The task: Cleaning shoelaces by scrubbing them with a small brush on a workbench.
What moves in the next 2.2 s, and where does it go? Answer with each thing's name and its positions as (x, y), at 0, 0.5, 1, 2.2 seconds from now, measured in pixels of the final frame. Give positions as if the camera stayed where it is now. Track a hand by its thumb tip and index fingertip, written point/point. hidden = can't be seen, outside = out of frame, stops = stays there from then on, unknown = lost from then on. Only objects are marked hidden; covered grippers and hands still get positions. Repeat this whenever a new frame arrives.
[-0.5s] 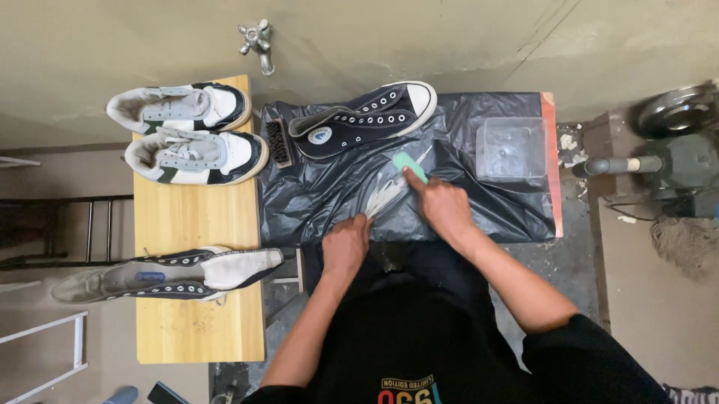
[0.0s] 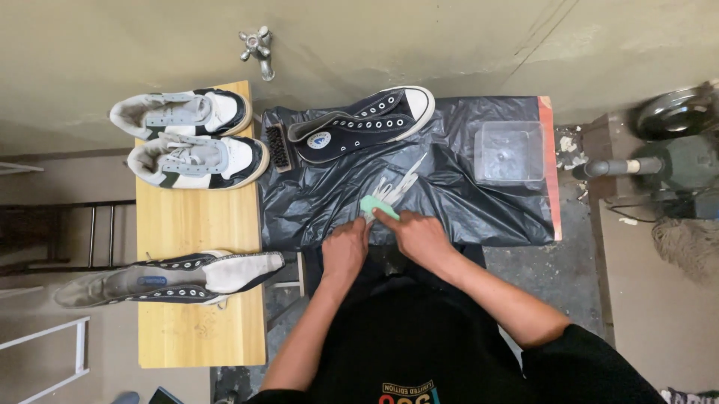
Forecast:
small green scrub brush: (377, 208) (420, 163) (361, 231) (376, 235)
bunch of white shoelaces: (391, 192) (386, 199) hidden (369, 250)
left hand: (370, 226)/(360, 234) (372, 228)/(361, 236) (364, 247)/(351, 259) (377, 255)/(377, 260)
right hand: (398, 225)/(378, 212) (416, 193)/(430, 157) (362, 256)/(349, 231) (377, 254)/(381, 258)

